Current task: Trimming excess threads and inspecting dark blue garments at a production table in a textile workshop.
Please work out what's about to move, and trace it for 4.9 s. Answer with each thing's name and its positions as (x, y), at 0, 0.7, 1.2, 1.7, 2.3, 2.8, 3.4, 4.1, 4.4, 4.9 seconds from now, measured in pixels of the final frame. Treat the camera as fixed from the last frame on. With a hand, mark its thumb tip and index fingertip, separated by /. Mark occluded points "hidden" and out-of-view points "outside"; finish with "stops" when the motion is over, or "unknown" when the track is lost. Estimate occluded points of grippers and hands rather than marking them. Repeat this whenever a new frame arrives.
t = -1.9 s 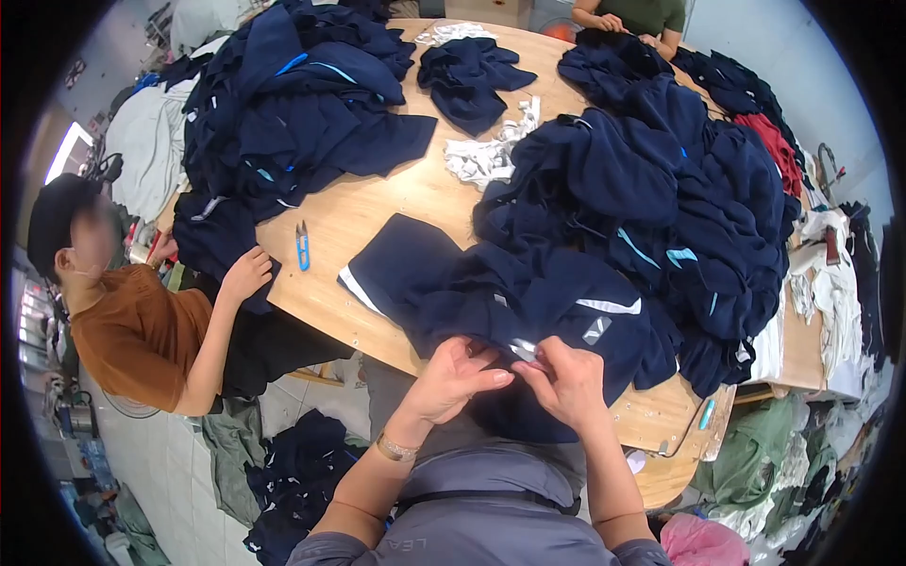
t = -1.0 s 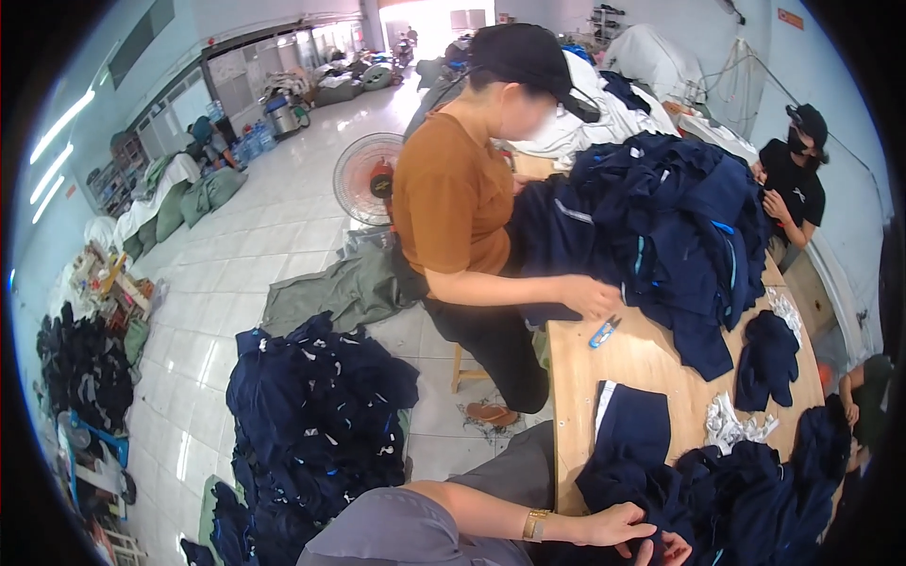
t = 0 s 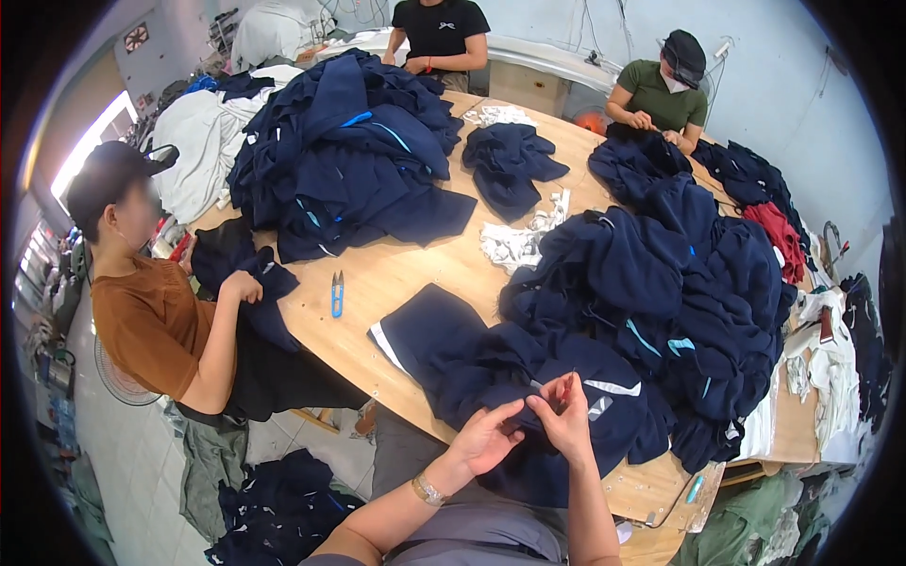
navy shirt with white trim: (503, 375) (521, 385) (520, 382) (522, 381) (526, 382) (528, 385) (528, 385) (529, 387) (526, 391) (522, 391)
red thread snips: (555, 396) (564, 427) (546, 425) (550, 425) (584, 407) (597, 411) (550, 437) (571, 420) (579, 432) (589, 391)
left hand: (516, 406)/(520, 400) (521, 399)/(520, 396) (525, 404)/(528, 406) (525, 403)/(528, 408) (528, 439)/(526, 413) (536, 432)/(534, 416) (528, 435)/(524, 420) (528, 435)/(525, 420) (493, 370)/(484, 348) (506, 430)/(508, 386)
right hand: (528, 398)/(558, 396) (537, 427)/(564, 426) (529, 425)/(548, 423) (524, 433)/(538, 416) (550, 410)/(571, 413) (554, 417)/(580, 420) (544, 441)/(562, 444) (558, 428)/(570, 425) (540, 436)/(573, 433) (553, 401)/(575, 402)

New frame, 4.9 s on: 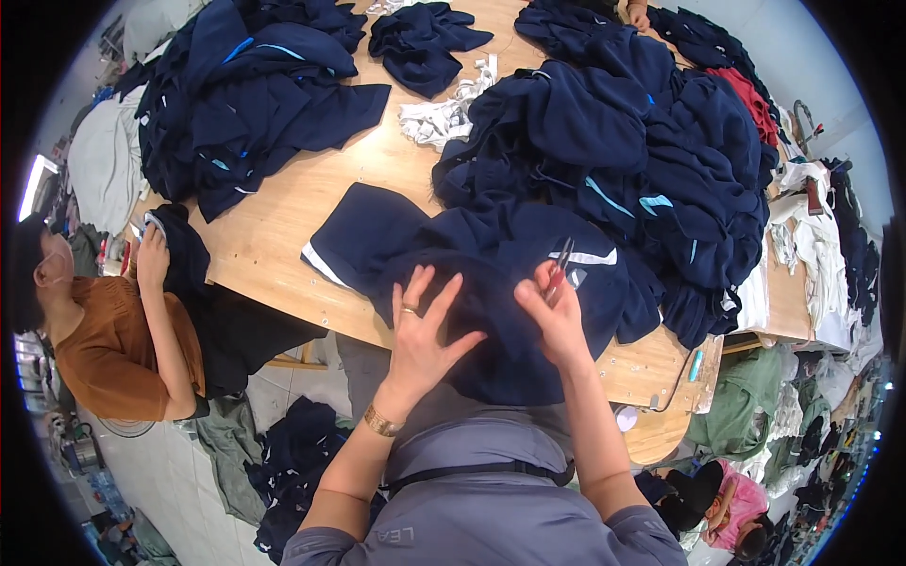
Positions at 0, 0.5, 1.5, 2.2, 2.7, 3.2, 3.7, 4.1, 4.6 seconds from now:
navy shirt with white trim: (478, 283) (462, 276) (441, 234) (418, 247) (416, 251) (387, 248) (416, 239) (422, 239) (441, 235)
red thread snips: (558, 272) (525, 337) (503, 29) (583, 344) (443, 298) (493, 310) (502, 302) (533, 301) (543, 312)
left hand: (473, 332)/(459, 281) (454, 323)/(450, 312) (341, 287)/(312, 255) (409, 387)/(388, 367) (407, 334)/(426, 333) (377, 293)/(403, 321) (435, 288)/(485, 304) (390, 274)/(415, 268) (417, 282)/(439, 272)
right hand: (517, 289)/(544, 286) (486, 337)/(517, 326) (488, 44)/(503, 27) (568, 322)/(580, 334) (444, 312)/(450, 294) (487, 317)/(491, 307) (481, 298)/(498, 303) (487, 311)/(515, 316) (492, 322)/(525, 326)

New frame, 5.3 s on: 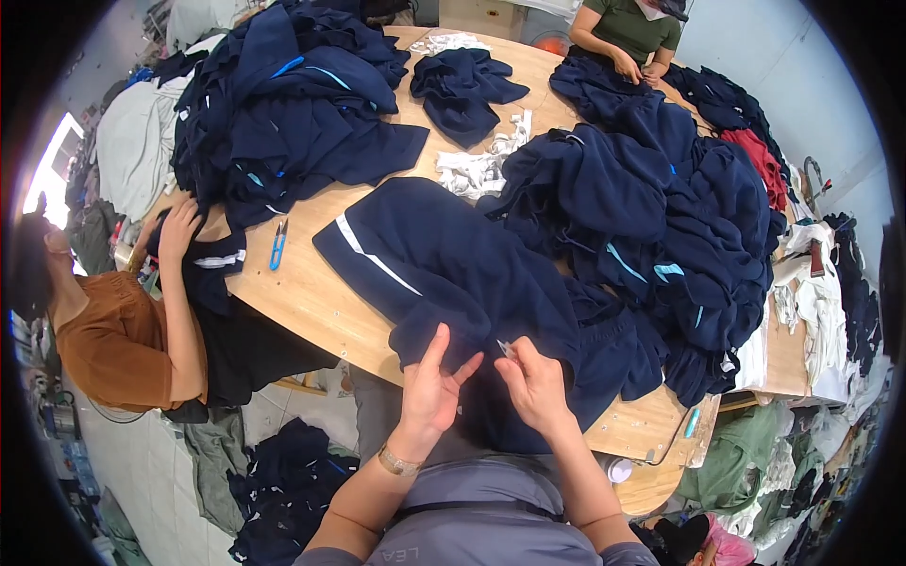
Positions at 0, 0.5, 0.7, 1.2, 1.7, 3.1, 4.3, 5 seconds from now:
red thread snips: (511, 354) (495, 351) (498, 353) (509, 370) (504, 365) (529, 353) (512, 370) (519, 382)
left hand: (439, 328)/(450, 319) (447, 336)/(454, 325) (445, 336)/(453, 323) (402, 351)/(468, 328) (403, 358)/(478, 336) (455, 386)/(472, 356) (464, 341)/(469, 351) (458, 332)/(473, 325)
right hand: (492, 363)/(513, 366) (479, 360)/(506, 361) (483, 360)/(510, 361) (485, 353)/(487, 335) (486, 351)/(487, 335) (511, 338)/(506, 335) (502, 357)/(503, 338) (503, 347)/(510, 336)

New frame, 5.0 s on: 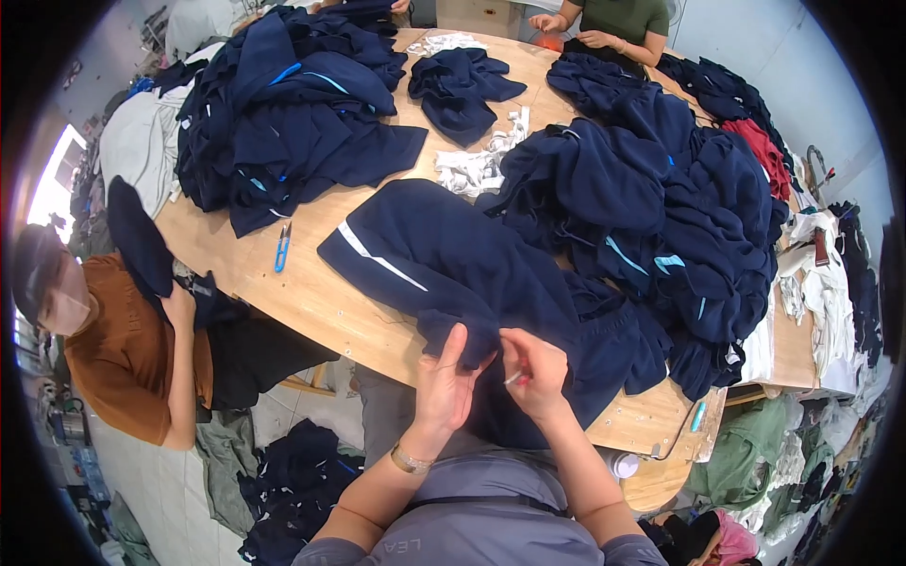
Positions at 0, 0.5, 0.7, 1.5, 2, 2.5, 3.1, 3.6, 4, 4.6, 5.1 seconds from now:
navy shirt with white trim: (463, 280) (468, 280) (471, 277) (428, 280) (430, 276) (430, 272) (431, 270) (446, 283) (456, 269) stops
red thread snips: (518, 376) (501, 374) (531, 368) (550, 312) (536, 323) (560, 312) (554, 317) (526, 430) (522, 332) (491, 332) (505, 356)
left hand: (457, 328)/(472, 321) (468, 338)/(473, 348) (469, 324)/(479, 332) (488, 312)/(483, 348) (498, 312)/(500, 339) (496, 308)/(494, 340) (499, 311)/(500, 316) (444, 300)/(448, 295) (441, 308)/(455, 298) (444, 323)/(457, 310) (418, 340)/(471, 325)
right hand: (503, 342)/(509, 331) (504, 344)/(504, 335) (512, 338)/(519, 332) (524, 307)/(521, 313) (517, 318)/(520, 306) (531, 310)/(529, 316) (530, 322)/(525, 331) (489, 457)/(485, 453) (517, 342)/(515, 346) (482, 344)/(504, 334) (474, 349)/(484, 353)

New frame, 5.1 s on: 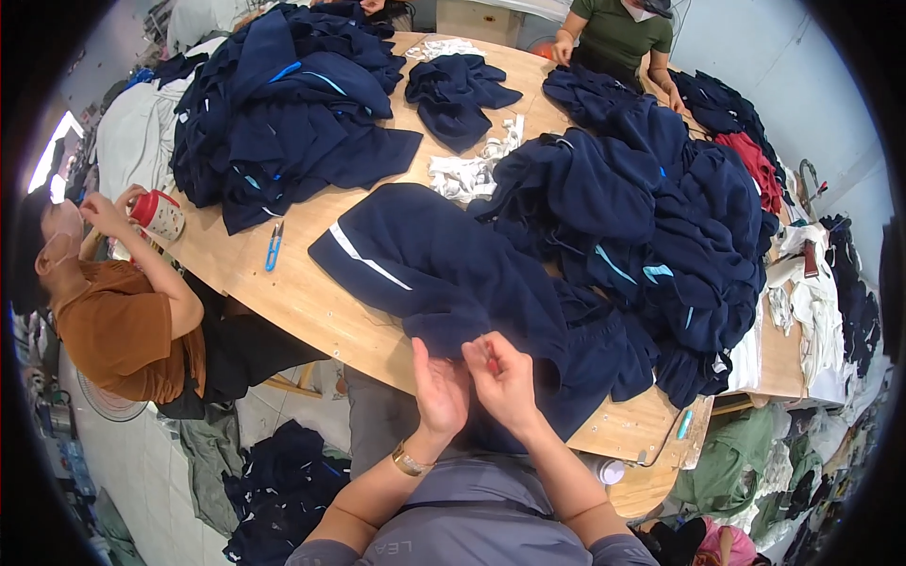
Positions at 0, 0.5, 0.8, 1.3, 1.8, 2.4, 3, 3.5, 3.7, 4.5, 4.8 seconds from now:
red thread snips: (493, 361) (509, 362) (481, 369) (485, 372) (493, 373) (523, 363) (494, 348) (491, 344) (495, 345) (603, 346) (587, 373)
left hand: (407, 343)/(459, 329) (452, 329)/(450, 321) (456, 341)/(455, 338) (461, 338)/(466, 352) (460, 337)/(461, 333) (444, 328)/(457, 322) (433, 328)/(450, 319) (436, 329)/(450, 319) (435, 331)/(451, 320) (318, 316)/(342, 302) (429, 375)/(421, 361)
right hand: (462, 353)/(472, 358) (490, 345)/(491, 332) (493, 349)/(490, 335) (496, 348)/(492, 338) (492, 347)/(494, 339) (504, 346)/(510, 337) (480, 353)/(500, 353) (473, 352)/(498, 351) (481, 346)/(500, 347) (577, 334)/(596, 347) (570, 362)/(586, 370)

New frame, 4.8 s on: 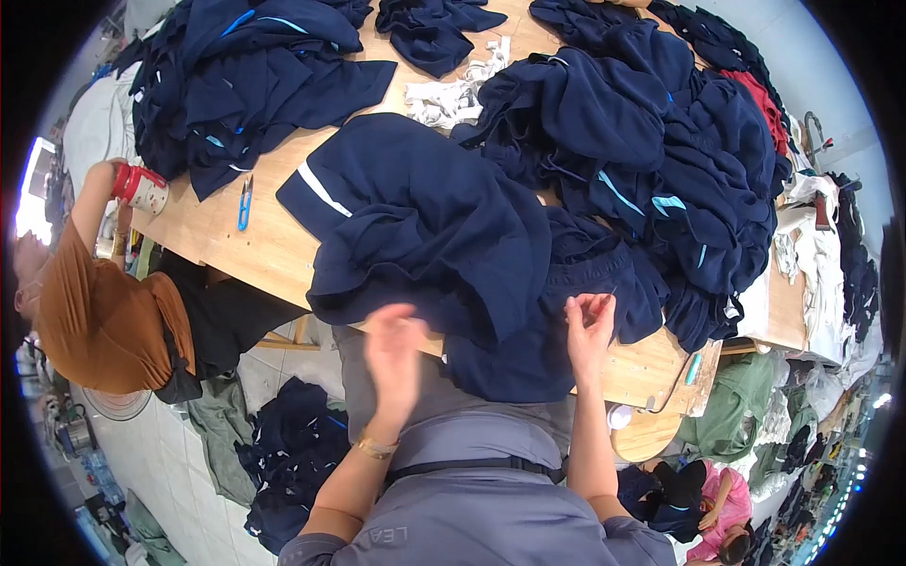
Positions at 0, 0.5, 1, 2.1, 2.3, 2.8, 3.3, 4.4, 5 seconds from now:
navy shirt with white trim: (422, 233) (396, 222) (390, 220) (366, 76) (354, 79) (458, 260) (421, 260) (419, 281) (412, 284)
red thread snips: (590, 313) (584, 304) (495, 245) outside outside (579, 194) (432, 372) (518, 253) (519, 252)
left hand: (419, 324)/(409, 308) (390, 239)/(417, 235) (372, 230)/(394, 217) outside unknown
right hand: (571, 301)/(589, 309) (557, 299)/(574, 309) (472, 256)/(499, 230) outside outside (550, 202)/(578, 210) (442, 366)/(437, 360) (498, 263)/(503, 255) (493, 260)/(502, 266)

